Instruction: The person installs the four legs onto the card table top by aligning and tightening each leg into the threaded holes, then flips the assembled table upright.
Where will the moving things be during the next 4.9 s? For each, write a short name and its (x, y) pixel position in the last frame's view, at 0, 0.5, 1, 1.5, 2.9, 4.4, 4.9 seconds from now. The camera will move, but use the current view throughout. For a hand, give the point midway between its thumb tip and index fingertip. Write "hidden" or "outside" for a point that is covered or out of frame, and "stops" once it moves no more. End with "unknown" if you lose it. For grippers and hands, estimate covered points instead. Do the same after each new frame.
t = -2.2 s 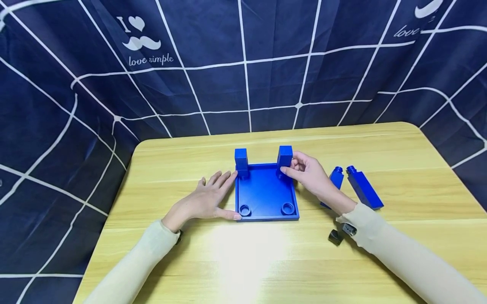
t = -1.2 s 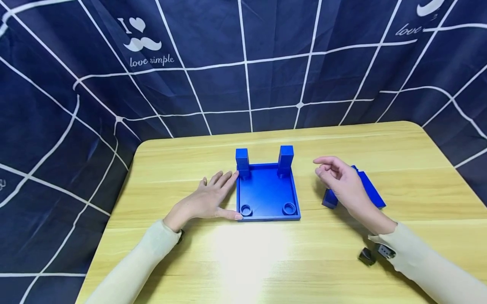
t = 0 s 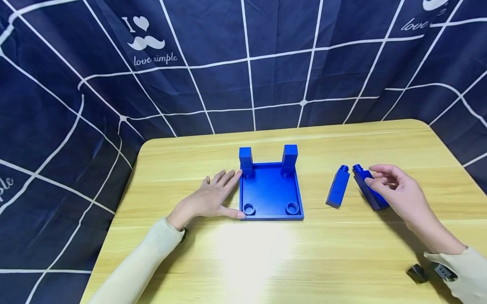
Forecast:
blue square table leg: (370, 187) (370, 187) (372, 186) (376, 183) (379, 165) (364, 176) (358, 174)
right hand: (377, 176) (379, 183) (382, 180) (388, 177) (392, 170) (375, 176) (367, 178)

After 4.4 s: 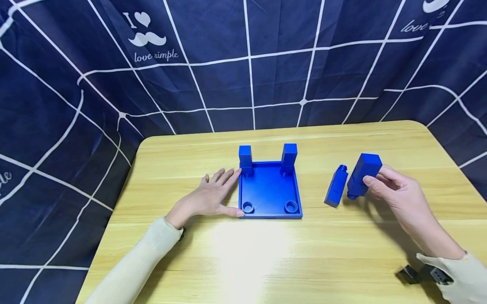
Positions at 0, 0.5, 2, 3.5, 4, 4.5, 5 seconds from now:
blue square table leg: (363, 176) (357, 174) (314, 178) (263, 195) (255, 192) (249, 192) (246, 194)
right hand: (373, 175) (366, 177) (325, 178) (276, 191) (266, 189) (259, 189) (255, 191)

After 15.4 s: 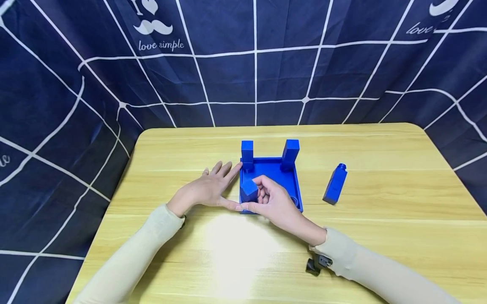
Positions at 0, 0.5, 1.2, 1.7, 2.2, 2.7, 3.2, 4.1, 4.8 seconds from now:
right hand: (252, 198) (255, 198) (254, 198) (254, 198) (256, 196) (261, 196) (270, 195) (304, 191) (338, 184)

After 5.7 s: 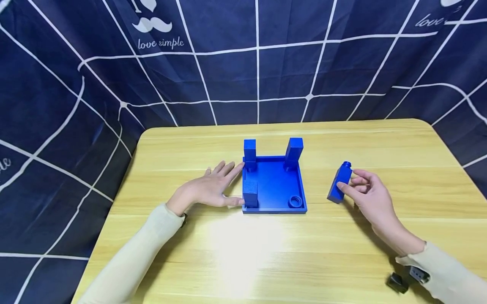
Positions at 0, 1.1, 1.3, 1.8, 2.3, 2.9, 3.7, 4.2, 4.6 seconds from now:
blue square table leg: (340, 182) (335, 179) (333, 177) (331, 175) (329, 172) (328, 172) (337, 171) (343, 171) (348, 169)
right hand: (355, 178) (346, 181) (344, 181) (340, 183) (343, 178) (353, 172) (350, 174) (348, 178) (356, 173)

